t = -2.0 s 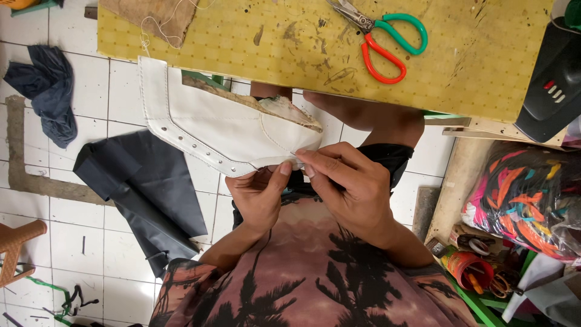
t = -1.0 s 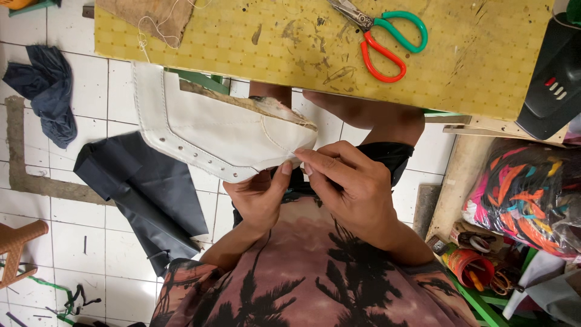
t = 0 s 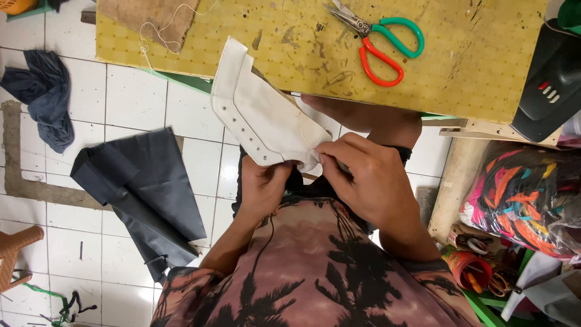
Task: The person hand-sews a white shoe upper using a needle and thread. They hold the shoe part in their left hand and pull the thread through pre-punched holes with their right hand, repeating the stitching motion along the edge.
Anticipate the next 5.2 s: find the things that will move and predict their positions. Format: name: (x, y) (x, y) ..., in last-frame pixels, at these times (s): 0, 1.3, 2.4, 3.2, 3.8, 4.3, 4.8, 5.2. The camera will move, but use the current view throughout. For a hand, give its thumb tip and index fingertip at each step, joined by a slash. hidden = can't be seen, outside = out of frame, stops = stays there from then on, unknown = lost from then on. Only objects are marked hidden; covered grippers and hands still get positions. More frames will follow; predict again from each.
white shoe upper: (268, 116) (269, 152) (247, 154) (248, 141) (238, 140) (239, 143) (227, 123) (216, 119)
needle with white thread: hidden hidden hidden (304, 150) hidden hidden hidden (380, 158)
left hand: (293, 163)/(300, 151) (291, 168)/(294, 157) (293, 174)/(286, 149) (294, 162)/(272, 132) (290, 162)/(263, 139) (294, 165)/(267, 141) (271, 159)/(242, 128) (261, 161)/(222, 124)
right hand: (327, 155)/(319, 155) (326, 159)/(329, 165) (318, 159)/(309, 164) (318, 157)/(317, 162) (330, 193)/(317, 138) (313, 148)/(292, 145) (349, 186)/(351, 185) (384, 167)/(391, 168)

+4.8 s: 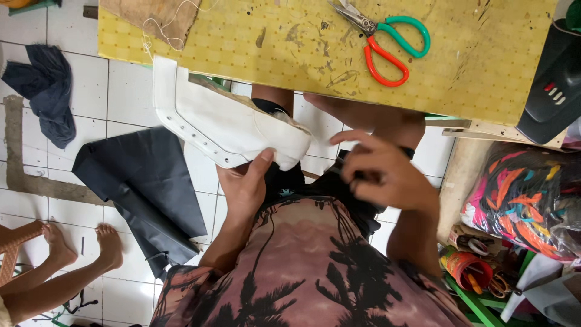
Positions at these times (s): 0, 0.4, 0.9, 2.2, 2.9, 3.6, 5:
white shoe upper: (229, 123) (217, 119) (257, 130) (241, 159) (255, 123) (239, 165) (241, 132)
needle with white thread: hidden (382, 159) hidden hidden (320, 170) (319, 180) hidden
left hand: (273, 159)/(243, 128) (262, 161)/(223, 123) (291, 172)/(263, 128) (289, 172)/(282, 160) (295, 175)/(291, 159) (275, 161)/(297, 151) (299, 171)/(276, 139)
right hand: (351, 188)/(353, 187) (386, 168)/(393, 168) (301, 190)/(332, 143) (320, 153)/(316, 153) (328, 179)/(326, 177) (330, 187)/(327, 189) (342, 161)/(327, 135)

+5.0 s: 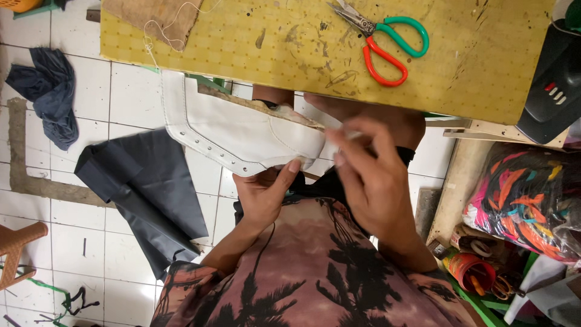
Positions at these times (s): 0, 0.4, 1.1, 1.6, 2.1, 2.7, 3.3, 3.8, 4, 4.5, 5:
white shoe upper: (241, 130) (235, 130) (233, 133) (230, 135) (229, 137) (282, 138) (281, 132) (283, 129) (280, 137) (274, 149) (270, 141)
left hand: (299, 169)/(275, 137) (297, 170)/(270, 138) (296, 172)/(264, 140) (296, 171)/(263, 136) (300, 171)/(258, 135) (312, 164)/(314, 159) (309, 162)/(312, 140) (290, 167)/(295, 149) (281, 154)/(286, 130) (307, 168)/(306, 149) (320, 166)/(309, 146)
right hand: (341, 157)/(326, 132) (319, 174)/(302, 160) (316, 171)/(304, 165) (317, 172)/(305, 167) (317, 171)/(302, 166) (327, 162)/(316, 164) (340, 155)/(332, 155) (348, 145)/(345, 147) (342, 146)/(342, 151) (336, 151)/(333, 157) (330, 147)/(327, 154)

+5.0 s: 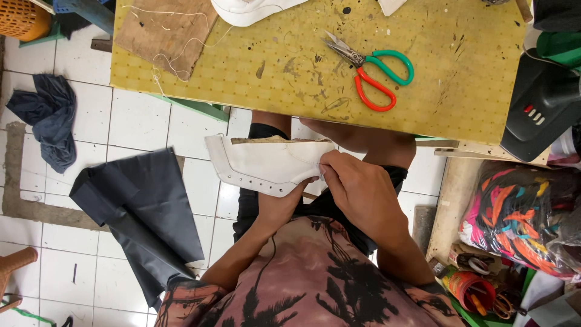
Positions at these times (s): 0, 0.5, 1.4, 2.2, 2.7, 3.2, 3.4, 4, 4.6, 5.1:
white shoe upper: (271, 163) (269, 169) (264, 160) (259, 156) (257, 168) (271, 183) (270, 188) (261, 204) (267, 166) (279, 164)
needle with white thread: hidden hidden (312, 172) (302, 186) hidden hidden hidden hidden (304, 181) (306, 191)
left hand: (317, 186)/(306, 167) (311, 184)/(306, 173) (290, 180)/(299, 169) (286, 176)/(301, 184) (289, 178)/(298, 199) (278, 179)/(283, 187) (276, 181)/(279, 186) (263, 166)/(269, 164) (285, 194)/(300, 187) (296, 190)/(315, 172)
right hand: (327, 169)/(325, 176) (321, 171)/(323, 182) (319, 176)/(314, 181) (310, 204)/(300, 188) (316, 195)/(304, 173) (307, 192)/(296, 182) (316, 190)/(306, 189) (305, 197)/(290, 199) (311, 191)/(298, 201) (310, 211)/(296, 212)

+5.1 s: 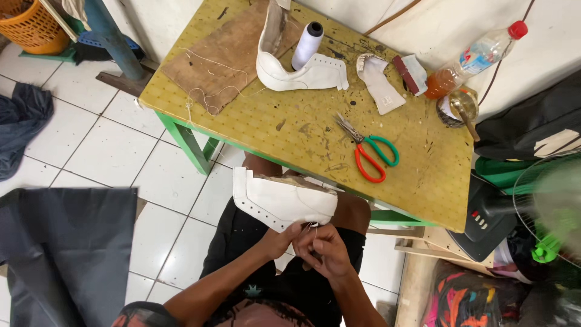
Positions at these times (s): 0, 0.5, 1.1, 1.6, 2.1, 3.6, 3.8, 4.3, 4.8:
white shoe upper: (284, 202) (258, 218) (274, 218) (289, 224) (298, 216) (258, 266) (259, 259) (256, 259) (240, 258)
needle with white thread: (313, 228) (299, 256) (375, 250) (350, 243) (351, 260) (328, 280) (333, 278) (341, 289) (314, 266)
left hand: (299, 229)/(316, 218) (271, 235)/(276, 224) (285, 231)/(287, 246) (293, 244)/(293, 254) (269, 245)/(285, 214) (290, 273)/(308, 267) (280, 281)/(300, 277) (266, 269)/(277, 265) (257, 285)/(256, 258)
right hand: (315, 248)/(299, 249) (305, 279)/(304, 257) (387, 266)/(389, 262) (309, 261)/(334, 230) (308, 251)/(340, 239) (336, 266)/(331, 262) (337, 262)/(335, 258) (334, 265)/(335, 259) (321, 256)/(318, 256)

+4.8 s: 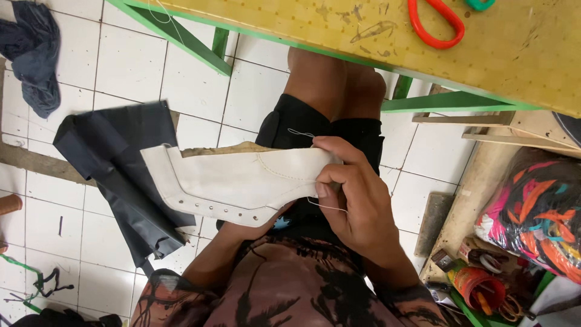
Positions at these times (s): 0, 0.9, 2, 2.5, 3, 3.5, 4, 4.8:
white shoe upper: (238, 182) (243, 167) (228, 194) (268, 161) (277, 124) (291, 126) (298, 138) (295, 135)
needle with white thread: (316, 201) (311, 193) (302, 213) (328, 210) (348, 161) (376, 173) (364, 152) (338, 154)
left hand: (279, 199)/(273, 172) (241, 175)/(266, 152) (275, 229)/(284, 186) (316, 212)/(335, 184) (304, 154)/(301, 130) (311, 155)/(310, 134) (330, 169)/(324, 149) (325, 171)/(318, 143)
right hand: (325, 187)/(323, 185) (317, 178)/(318, 181) (303, 200)/(302, 199) (332, 199)/(337, 196) (362, 157)/(364, 159) (386, 196)/(397, 188) (374, 180)/(374, 168) (346, 162)/(339, 155)

